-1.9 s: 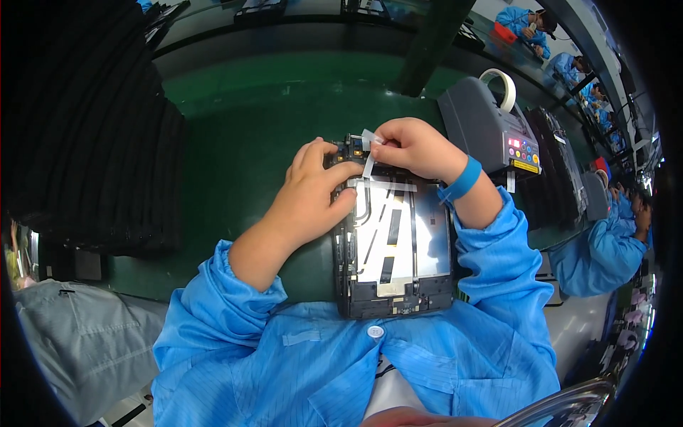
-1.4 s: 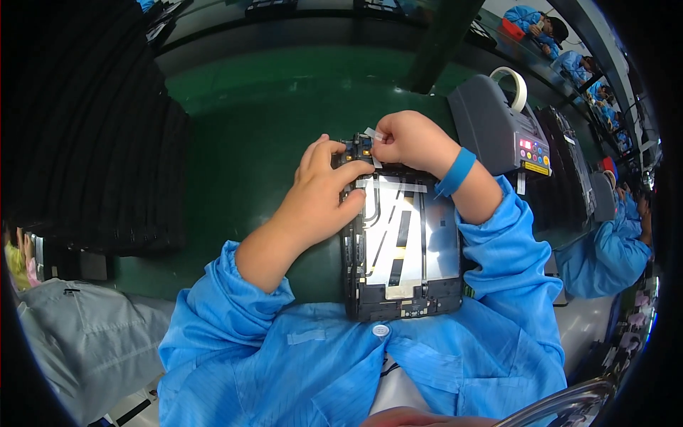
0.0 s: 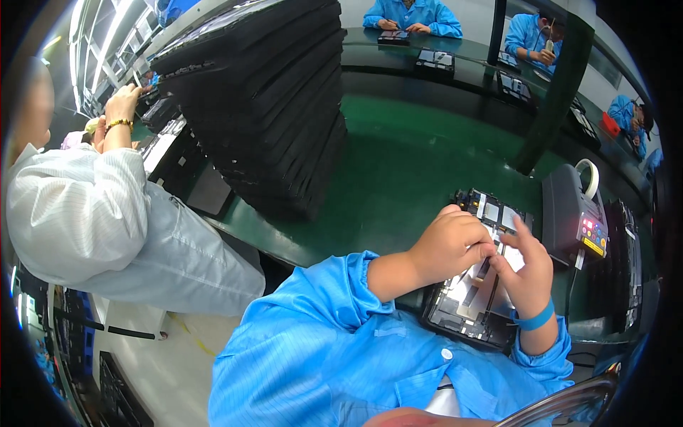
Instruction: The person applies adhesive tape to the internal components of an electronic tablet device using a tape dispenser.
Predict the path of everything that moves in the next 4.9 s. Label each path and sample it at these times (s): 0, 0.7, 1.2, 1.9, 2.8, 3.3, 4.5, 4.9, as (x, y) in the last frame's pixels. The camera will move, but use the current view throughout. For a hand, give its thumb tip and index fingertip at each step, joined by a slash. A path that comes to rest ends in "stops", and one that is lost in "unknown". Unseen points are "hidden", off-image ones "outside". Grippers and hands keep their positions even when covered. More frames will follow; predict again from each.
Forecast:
opened tablet with silver panel: (477, 278) (477, 278) (477, 278) (477, 278) (462, 270) stops
short white tape strip: hidden hidden hidden (501, 263) (525, 246) (518, 200) (514, 206) (513, 207)
left hand: (489, 251)/(485, 250) (399, 38)/(385, 24) (372, 18)/(331, 10) (423, 186)/(413, 168) (493, 258)/(513, 237) (480, 256)/(498, 231) (500, 237)/(501, 230) (501, 226)/(500, 220)
right hand: (497, 261)/(502, 237) (495, 265)/(496, 270) (494, 272)/(496, 274) (505, 267)/(506, 270) (496, 281)/(519, 252) (504, 235)/(513, 209) (511, 231)/(510, 215) (510, 232)/(509, 216)

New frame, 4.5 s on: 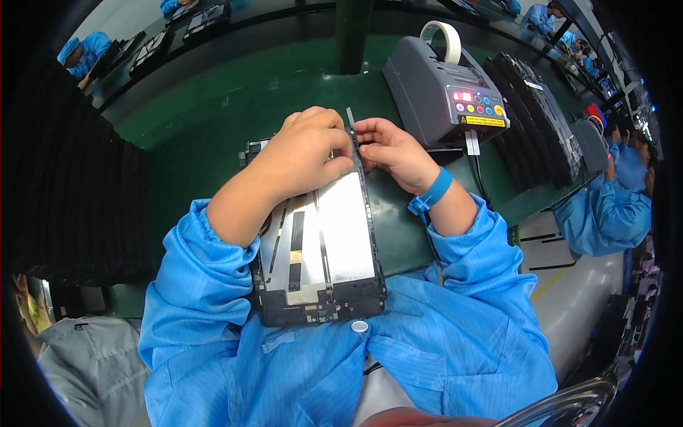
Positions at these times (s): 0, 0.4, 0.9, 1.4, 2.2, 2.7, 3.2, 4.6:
opened tablet with silver panel: (315, 230) (315, 230) (315, 230) (315, 230) (315, 230) (315, 230) (315, 230) (204, 194)
short white tape strip: (350, 117) (350, 119) (349, 118) (349, 119) (347, 116) (352, 138) (345, 164) (229, 130)
left hand: (343, 166)/(340, 157) (340, 152)/(336, 145) (338, 164)/(344, 156) (339, 158)/(329, 149) (329, 149)/(329, 140) (327, 187)/(335, 154) (323, 176)/(334, 155) (171, 203)/(156, 168)
right hand: (359, 149)/(352, 130) (359, 151)/(352, 130) (358, 150)/(350, 131) (354, 142)/(351, 129) (346, 153)/(349, 127) (359, 143)/(362, 134) (349, 156)/(356, 158) (333, 286)/(322, 231)

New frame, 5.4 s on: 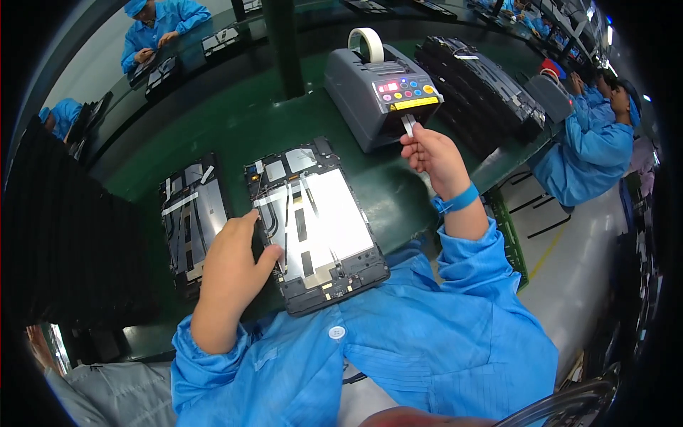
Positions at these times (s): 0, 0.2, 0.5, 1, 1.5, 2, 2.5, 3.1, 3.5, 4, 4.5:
opened tablet with silver panel: (195, 224) (201, 222) (194, 212) (178, 196) stops
short white tape strip: (166, 185) (169, 186) (165, 178) (153, 165) stops
short white tape strip: (207, 174) (208, 172) (202, 162) (187, 149) stops
short white tape strip: (407, 126) (412, 125) (415, 124) (318, 262) (311, 208) (259, 168) (240, 174) (262, 172) (270, 182) stops
short white tape strip: (412, 124) (418, 123) (420, 123) (322, 259) (318, 196) (265, 150) (237, 157) (252, 154) (254, 169) (255, 168) (259, 155)
left hand: (270, 258)/(253, 220) (232, 285)/(220, 235) (213, 275)/(205, 230) (315, 270)/(308, 254) (291, 239)/(288, 237) (256, 211)/(251, 195) (263, 214)/(262, 200) (260, 212)/(266, 189) (259, 212)/(264, 192) (260, 213)/(265, 192) (266, 215)/(268, 193)
right hand: (413, 130)/(406, 141) (416, 129)/(410, 139) (422, 130)/(416, 137) (334, 263)/(339, 261) (321, 225)/(314, 216) (281, 187)/(280, 170) (264, 175)/(255, 165) (269, 166)/(269, 159) (273, 183)/(280, 169) (274, 184)/(281, 169) (273, 175)/(277, 168)

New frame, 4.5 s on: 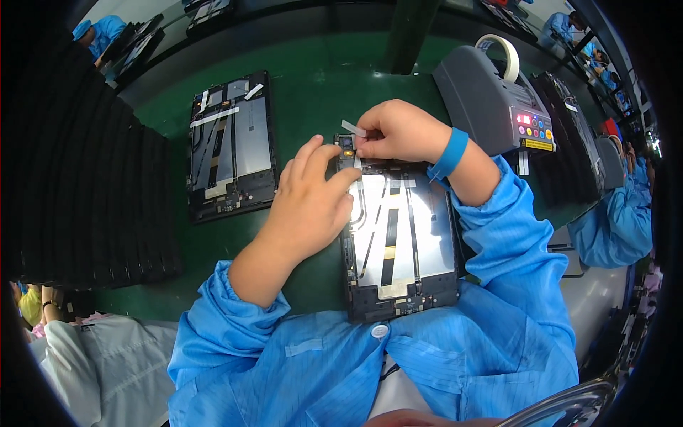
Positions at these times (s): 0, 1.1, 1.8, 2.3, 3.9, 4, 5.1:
opened tablet with silver panel: (400, 227) (400, 227) (374, 238) (368, 233) (372, 236) (372, 236) (227, 132)
short white tape strip: (357, 161) (360, 158) (362, 175) hidden hidden hidden (186, 76)
short white tape strip: (353, 128) (349, 110) (434, 206) (406, 115) (407, 170) (406, 169) (261, 65)
left hand: (343, 199)/(354, 175) (338, 197)/(348, 173) (405, 196)/(420, 166) (386, 197)/(396, 172) (397, 176)/(394, 167) (398, 176)/(394, 168) (210, 227)/(183, 137)
right hand: (360, 155)/(365, 147) (351, 155)/(361, 130) (416, 250)/(429, 207) (402, 157)/(403, 127) (409, 168)/(429, 164) (406, 157)/(423, 159) (270, 138)/(288, 110)

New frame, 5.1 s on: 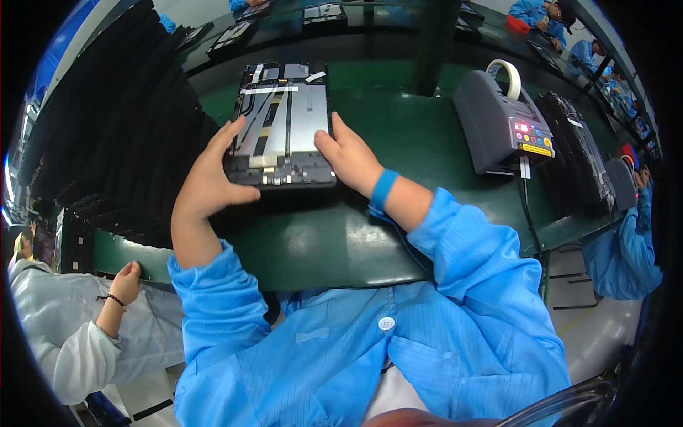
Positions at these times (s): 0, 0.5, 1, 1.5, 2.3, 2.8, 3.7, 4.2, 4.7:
stack of opened tablets: (568, 157) (568, 157) (568, 157) (543, 147) (544, 179) (588, 182) (454, 139) (437, 181) (422, 196)
short white tape strip: (257, 74) (252, 94) hidden hidden hidden hidden (249, 98) stops
short white tape strip: (315, 77) (299, 87) stops
left hand: (256, 198)/(246, 122) (248, 192)/(246, 140) (414, 209)/(444, 168) (553, 235)/(550, 202) (527, 167)/(524, 177) (583, 183)/(550, 161) (382, 192)/(383, 163) (376, 235)/(367, 201) (345, 124)/(377, 131)
right hand: (316, 135)/(332, 118) (299, 141)/(317, 121) (535, 219)/(532, 185) (592, 204)/(578, 195) (590, 213)/(570, 199) (599, 223)/(582, 206) (533, 213)/(501, 195) (512, 229)/(479, 218) (488, 159)/(471, 128)

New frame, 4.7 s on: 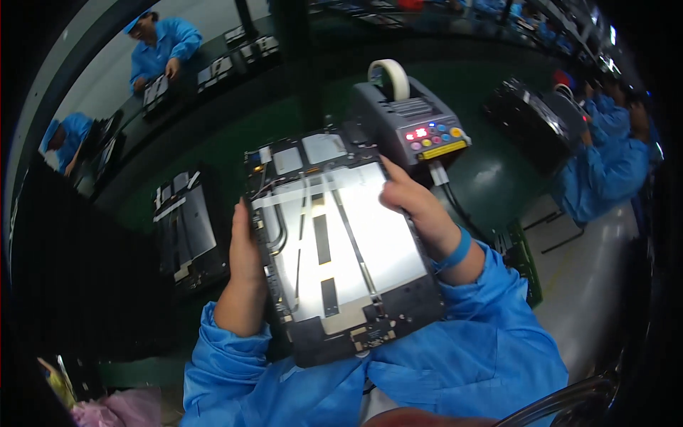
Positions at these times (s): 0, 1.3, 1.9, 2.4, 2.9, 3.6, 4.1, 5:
stack of opened tablets: (339, 243) (326, 254) stops
short white tape strip: (435, 174) (418, 259) (314, 286) (237, 176) (237, 165) (254, 161) (262, 164) (276, 170)
short white tape strip: (442, 172) (424, 256) (324, 271) (237, 156) (233, 141) (251, 137) (233, 131) (270, 153)
left hand: (239, 206)/(274, 196) (313, 292)/(302, 253) (315, 298)/(314, 270) (256, 223)/(250, 203) (261, 225)/(256, 206) (265, 224)/(265, 190) (265, 221)/(270, 192) (264, 220)/(273, 192)
right hand: (385, 191)/(364, 155) (423, 262)/(422, 262) (337, 277)/(340, 259) (278, 186)/(260, 164) (269, 170)/(257, 154) (283, 173)/(275, 153) (269, 175)/(265, 156) (274, 172)/(294, 166)

